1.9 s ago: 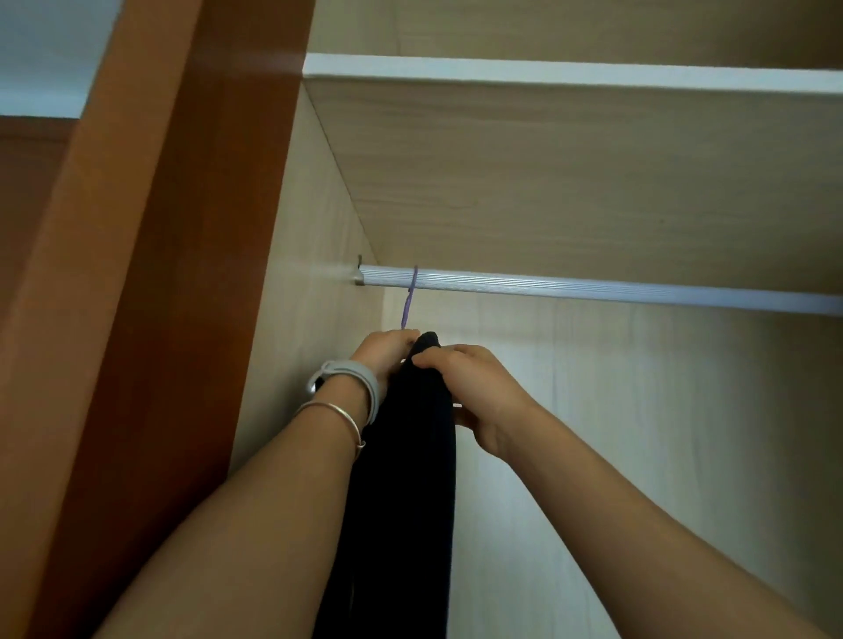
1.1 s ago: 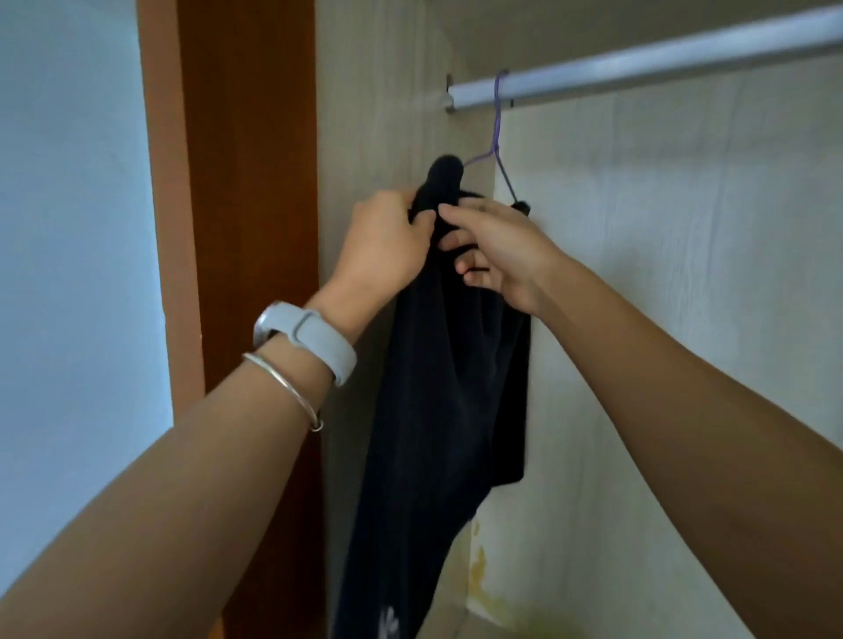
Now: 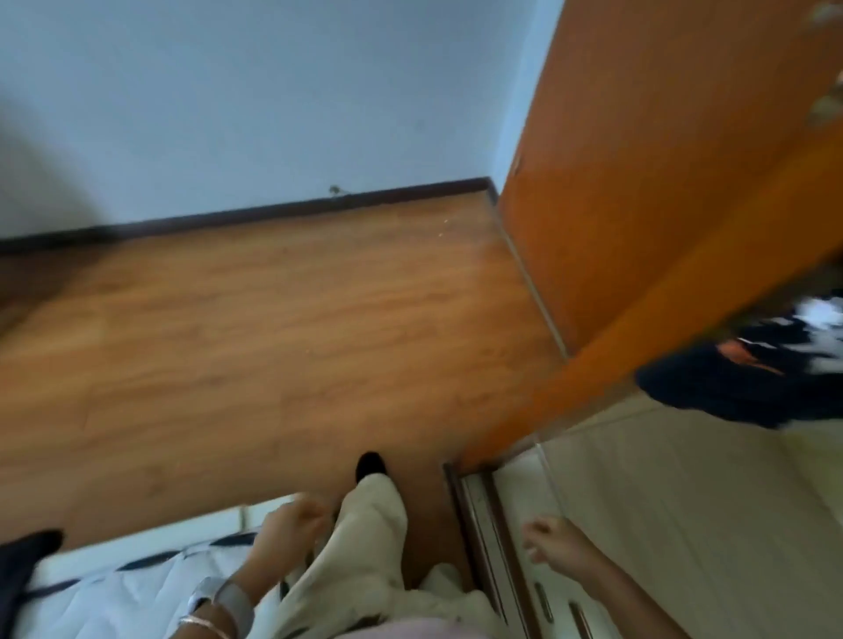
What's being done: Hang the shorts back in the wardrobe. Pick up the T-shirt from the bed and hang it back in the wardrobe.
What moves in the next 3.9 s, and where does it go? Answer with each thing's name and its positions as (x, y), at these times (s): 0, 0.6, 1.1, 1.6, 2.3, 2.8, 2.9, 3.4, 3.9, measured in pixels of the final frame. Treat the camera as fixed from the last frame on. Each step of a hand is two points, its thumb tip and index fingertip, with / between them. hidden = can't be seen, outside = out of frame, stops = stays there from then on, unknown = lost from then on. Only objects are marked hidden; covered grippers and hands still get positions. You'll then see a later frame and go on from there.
left hand: (332, 520)/(333, 534) (210, 448)/(212, 452) (123, 389)/(135, 389) (3, 434)/(11, 421) outside outside outside outside outside
right hand: (525, 529)/(523, 545) (378, 357)/(373, 364) (265, 250)/(270, 261) outside outside outside outside outside unknown

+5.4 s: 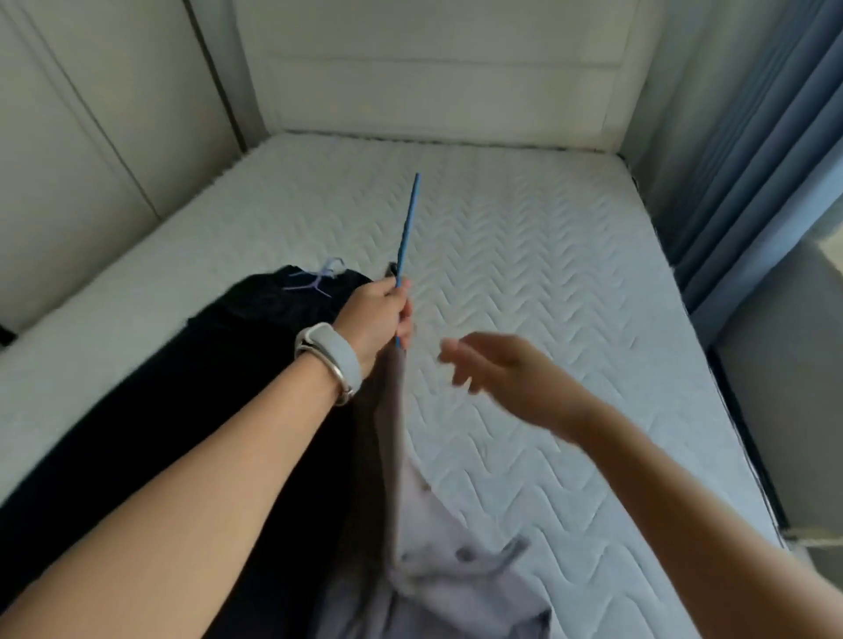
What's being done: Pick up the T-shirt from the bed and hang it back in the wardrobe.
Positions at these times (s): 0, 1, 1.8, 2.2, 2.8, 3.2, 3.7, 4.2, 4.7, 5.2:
grey cat T-shirt on blue hanger: (402, 540) hidden hidden hidden outside outside outside outside outside outside

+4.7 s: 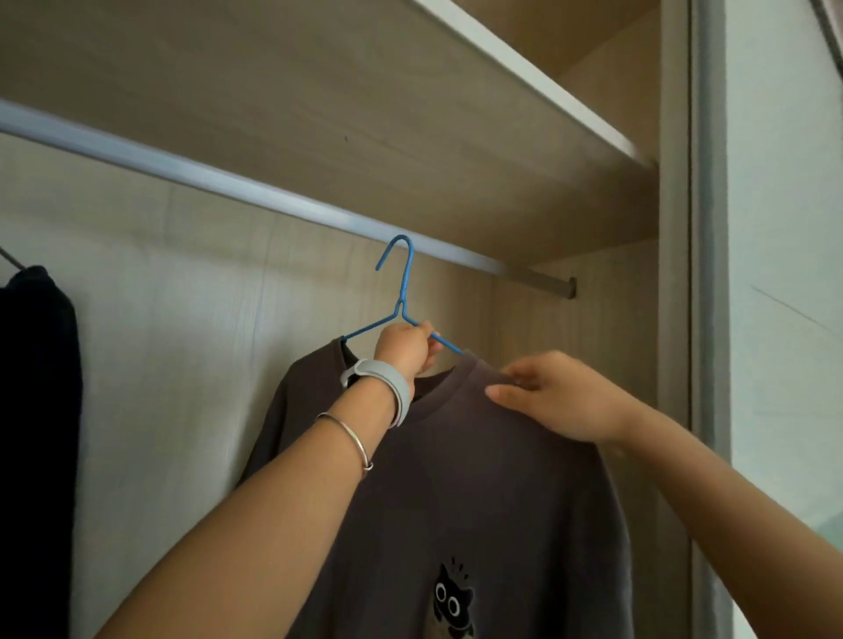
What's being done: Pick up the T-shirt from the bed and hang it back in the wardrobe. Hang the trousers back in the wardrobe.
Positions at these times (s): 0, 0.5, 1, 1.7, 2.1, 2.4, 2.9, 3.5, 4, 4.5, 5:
grey cat T-shirt on blue hanger: (454, 540) (453, 451) (503, 517) (498, 558) (498, 558) (498, 558) hidden hidden hidden hidden hidden
left hand: (425, 325)/(438, 333) (461, 281)/(466, 282) (499, 331)/(499, 327) outside unknown
right hand: (483, 385)/(494, 398) (501, 307)/(493, 316) (544, 350)/(546, 358) outside outside unknown

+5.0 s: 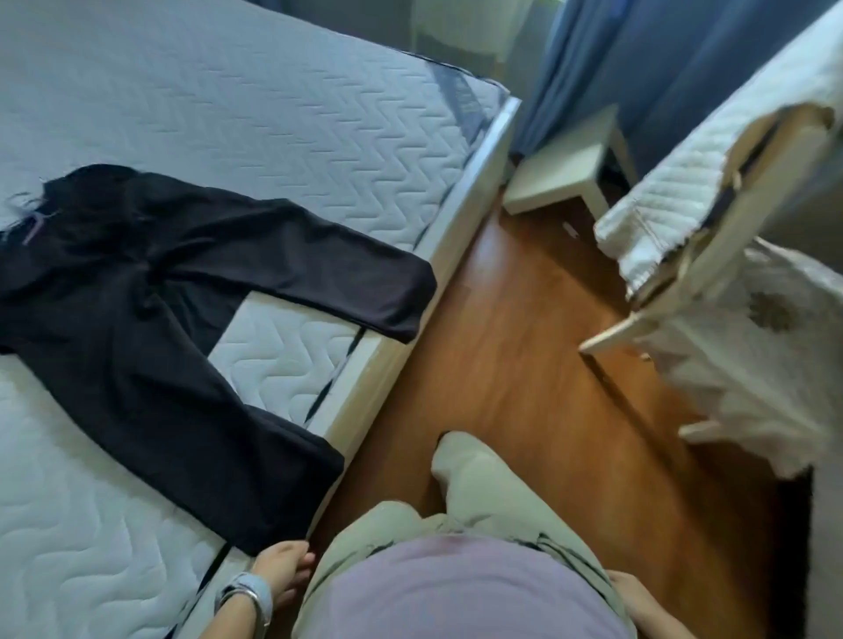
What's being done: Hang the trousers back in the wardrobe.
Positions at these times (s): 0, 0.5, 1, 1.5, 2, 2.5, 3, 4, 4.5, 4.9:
black drawstring trousers on purple hanger: (151, 283) (151, 283) (151, 283) (151, 283) (180, 282) (138, 253) (78, 260) outside hidden hidden
left hand: (303, 548)/(309, 558) (276, 476)/(288, 482) (145, 308)/(146, 314) (105, 257)/(77, 260) (110, 267)/(98, 275) (44, 241)/(57, 239) outside unknown
right hand: (586, 582)/(578, 594) (467, 312)/(460, 319) (281, 217)/(280, 225) (100, 195)/(95, 200) (49, 206)/(56, 210) (24, 173)/(26, 175) outside unknown

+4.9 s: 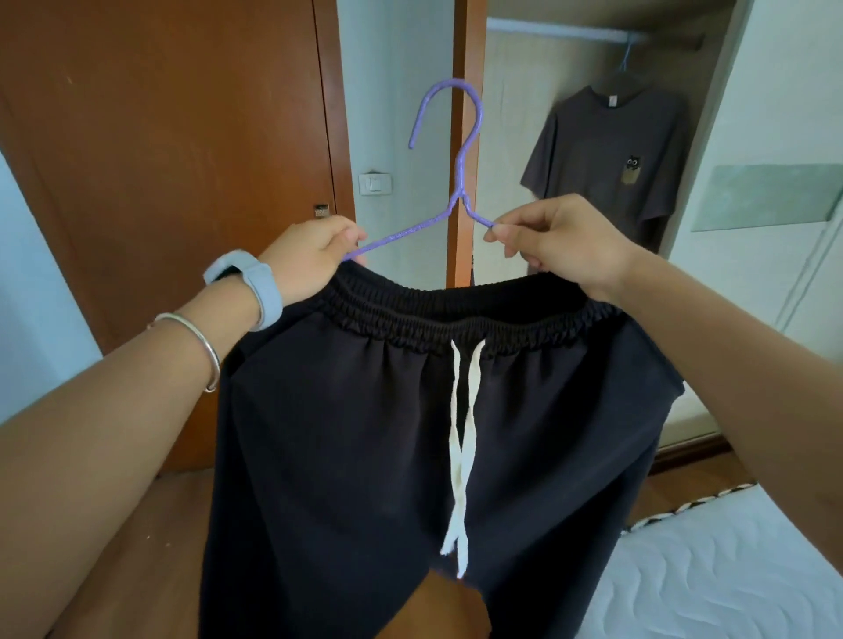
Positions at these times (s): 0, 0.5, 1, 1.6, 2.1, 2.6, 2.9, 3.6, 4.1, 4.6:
black drawstring trousers on purple hanger: (441, 494) (461, 390) (482, 332) (551, 306) (605, 249) (605, 190) (606, 163) (533, 145) (504, 178) (483, 218)
left hand: (355, 222)/(369, 229) (464, 233)/(470, 245) (522, 227)/(524, 238) (610, 203)/(613, 213) (629, 159)/(633, 167) (603, 100)/(605, 101) (624, 77)/(629, 89) (538, 53)/(540, 60) (515, 72)/(514, 78) (514, 228)/(505, 229)
right hand: (494, 226)/(482, 237) (516, 247)/(512, 242) (576, 267)/(582, 253) (651, 259)/(660, 257) (704, 199)/(711, 185) (658, 122)/(663, 133) (635, 94)/(642, 107) (555, 74)/(547, 79) (527, 107)/(527, 100) (506, 278)/(511, 287)

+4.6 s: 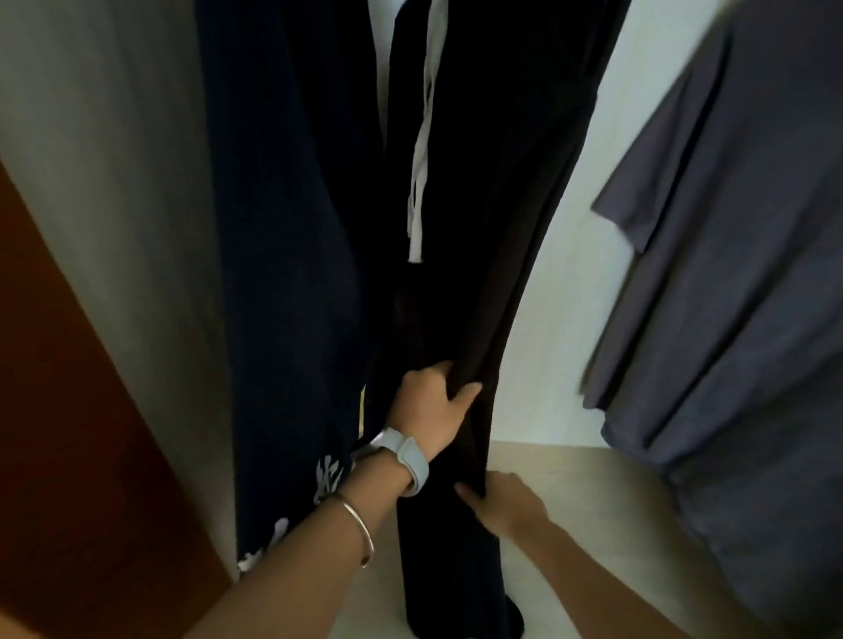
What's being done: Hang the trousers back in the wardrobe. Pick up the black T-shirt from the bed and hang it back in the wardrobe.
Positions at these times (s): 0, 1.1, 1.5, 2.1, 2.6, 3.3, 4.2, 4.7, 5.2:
black drawstring trousers on purple hanger: (461, 290) (436, 394) (436, 394) hidden hidden hidden hidden hidden hidden
left hand: (479, 374)/(464, 361) outside outside outside unknown
right hand: (452, 479)/(466, 496) outside outside outside outside unknown

